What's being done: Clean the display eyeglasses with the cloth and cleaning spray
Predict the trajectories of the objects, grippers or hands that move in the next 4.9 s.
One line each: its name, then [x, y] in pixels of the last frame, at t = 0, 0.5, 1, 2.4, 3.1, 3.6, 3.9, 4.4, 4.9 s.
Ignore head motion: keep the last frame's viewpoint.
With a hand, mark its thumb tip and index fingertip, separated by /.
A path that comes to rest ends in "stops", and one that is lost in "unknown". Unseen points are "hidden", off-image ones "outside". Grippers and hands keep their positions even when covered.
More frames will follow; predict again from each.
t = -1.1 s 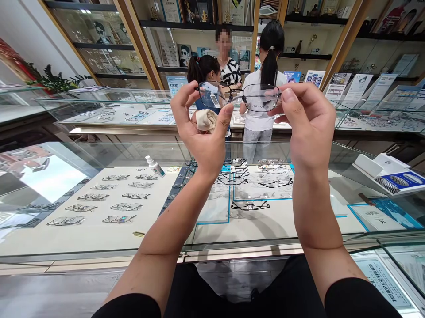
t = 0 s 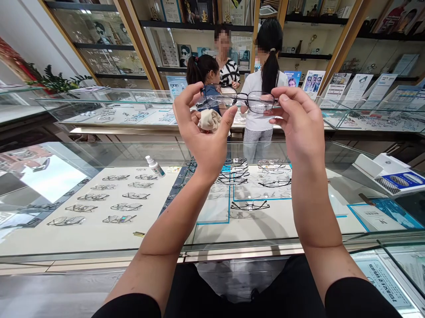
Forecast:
thin-framed eyeglasses: [242, 100] [245, 109] [252, 122] [246, 113] [281, 167] [284, 166] [290, 140] [287, 145] [279, 167]
beige cleaning cloth: [209, 120] [220, 125] [220, 127] [227, 124] [278, 160] [281, 159] [274, 155] [281, 161] [274, 163]
left hand: [238, 112]/[203, 86] [252, 130]/[224, 91] [256, 143]/[236, 98] [249, 121]/[241, 131] [276, 167]/[276, 166] [281, 164]/[279, 164] [285, 150]/[282, 154] [293, 158]/[290, 163] [274, 167]/[274, 169]
right hand: [283, 91]/[270, 94] [258, 111]/[258, 111] [256, 123]/[258, 131] [284, 122]/[301, 143] [310, 149]/[320, 158] [308, 145]/[319, 157] [289, 149]/[287, 156] [292, 155]/[289, 163] [322, 136]/[324, 155]

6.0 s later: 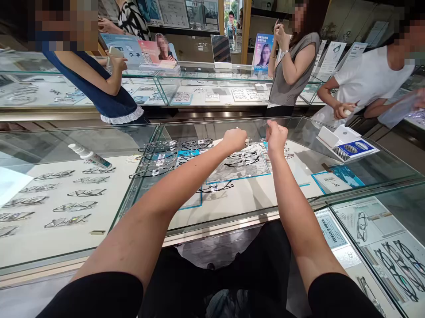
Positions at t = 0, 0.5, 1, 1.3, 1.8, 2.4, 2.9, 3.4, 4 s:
thin-framed eyeglasses: [247, 144] [214, 135] [181, 146] [186, 149] [172, 143] [160, 136] [179, 148] [180, 161] [210, 257]
beige cleaning cloth: [246, 140] [200, 130] [167, 151] [173, 153] [159, 146] [152, 145] [167, 146] [168, 157] [194, 284]
left hand: [244, 148]/[244, 143] [216, 134]/[211, 138] [181, 148]/[181, 151] [188, 153]/[186, 155] [172, 140]/[173, 144] [165, 138]/[167, 142] [179, 148]/[178, 146] [184, 161]/[184, 164] [209, 281]/[206, 286]
right hand: [270, 113]/[276, 135] [258, 120]/[269, 138] [180, 148]/[191, 152] [185, 150]/[195, 153] [199, 143]/[204, 148] [187, 150]/[195, 158] [193, 154]/[184, 149] [212, 135]/[199, 143] [208, 298]/[207, 271]

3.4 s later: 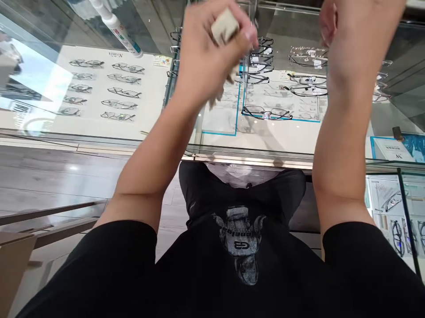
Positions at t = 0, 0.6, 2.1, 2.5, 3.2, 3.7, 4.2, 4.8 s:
thin-framed eyeglasses: [252, 31] [254, 176] [344, 155] [346, 89] outside [262, 0] outside outside
beige cleaning cloth: [224, 28] [233, 190] [185, 102] stops
small white spray bottle: [120, 31] [120, 31] [120, 31] [101, 15] [223, 15] [227, 15] [233, 20] outside
left hand: [264, 30]/[252, 48] [255, 193]/[249, 195] [134, 34]/outside [135, 13]/[104, 8] outside/[227, 17] outside/[235, 32] outside/[238, 43] outside
right hand: outside [248, 202]/[247, 185] [333, 160]/[320, 161] [352, 77]/[327, 92] outside/[278, 16] [264, 3]/[255, 39] outside/[257, 33] outside/[281, 7]

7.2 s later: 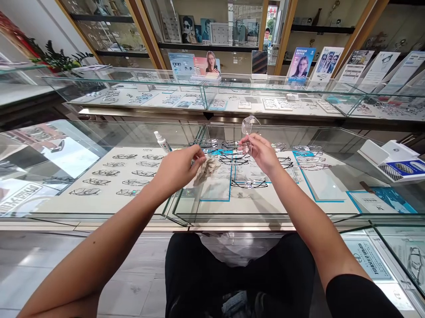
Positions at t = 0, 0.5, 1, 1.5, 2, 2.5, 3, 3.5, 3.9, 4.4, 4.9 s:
thin-framed eyeglasses: [248, 135] [256, 129] [249, 133] [262, 125] [259, 127] [254, 130] [259, 127] [247, 134] [247, 134] [246, 134] [242, 135]
beige cleaning cloth: [207, 168] [232, 144] [233, 144] [240, 142] [234, 148] [234, 149] [227, 137] [229, 133] stops
left hand: [203, 158]/[201, 160] [224, 115]/[222, 117] [228, 122]/[227, 126] [239, 129]/[233, 134] [236, 145]/[232, 153] [234, 141]/[234, 148] [229, 133]/[230, 132] [224, 131]/[232, 135] [233, 141]/[234, 134] [229, 146]/[237, 129] [232, 128]/[231, 136]
right hand: [247, 136]/[245, 142] [257, 131]/[254, 136] [248, 135]/[246, 140] [260, 128]/[256, 133] [260, 130]/[255, 135] [253, 132]/[251, 136] [258, 130]/[255, 136] [247, 138]/[245, 145] [247, 137]/[243, 144] [246, 138]/[243, 144] [245, 140]/[240, 147]

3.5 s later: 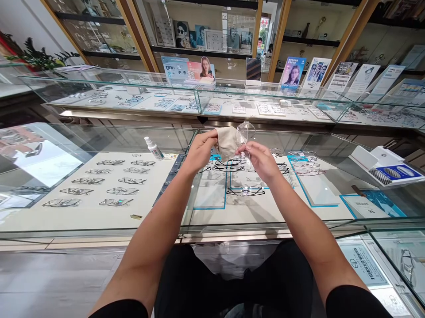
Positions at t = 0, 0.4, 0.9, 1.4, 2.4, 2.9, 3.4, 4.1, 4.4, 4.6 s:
thin-framed eyeglasses: [244, 141] [244, 142] [244, 141] [239, 143] [239, 150] [239, 149] [239, 149] [236, 147] [245, 141] [241, 143]
beige cleaning cloth: [227, 142] [228, 142] [229, 141] [227, 145] [235, 142] [234, 143] [235, 144] [229, 144] [230, 154] [229, 155]
left hand: [220, 138]/[228, 142] [229, 148]/[231, 141] [226, 153]/[234, 136] [229, 135]/[227, 143] [230, 149]/[231, 155] [235, 145]/[233, 152] [231, 145]/[226, 153] [224, 141]/[225, 146] [233, 146]/[232, 149] [235, 147]/[233, 148]
right hand: [245, 146]/[242, 153] [245, 145]/[241, 152] [244, 145]/[241, 152] [242, 148]/[238, 154] [233, 151]/[234, 159] [234, 153]/[234, 159] [236, 150]/[235, 158] [235, 150]/[232, 158] [241, 146]/[236, 153] [240, 147]/[235, 155]

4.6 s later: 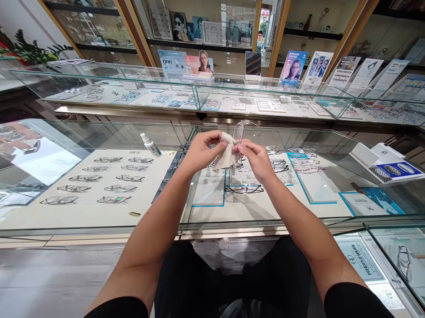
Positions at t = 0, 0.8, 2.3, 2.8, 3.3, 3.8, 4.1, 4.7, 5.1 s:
thin-framed eyeglasses: [239, 140] [235, 143] [239, 149] [239, 150] [240, 153] [240, 147] [239, 146] [237, 152] [253, 129]
beige cleaning cloth: [226, 152] [224, 147] [238, 142] [237, 146] [237, 147] [238, 140] [237, 141] [234, 147] [234, 147]
left hand: [233, 144]/[231, 146] [224, 134]/[216, 137] [239, 146]/[238, 144] [239, 145]/[235, 143] [233, 136]/[235, 144] [238, 147]/[237, 137] [242, 148]/[238, 144] [229, 131]/[233, 147] [227, 131]/[235, 144]
right hand: [238, 144]/[233, 152] [234, 147]/[231, 155] [236, 149]/[235, 158] [235, 154]/[234, 158] [237, 154]/[237, 159] [240, 149]/[240, 156] [239, 149]/[238, 155] [233, 153]/[232, 159] [254, 134]/[251, 140]

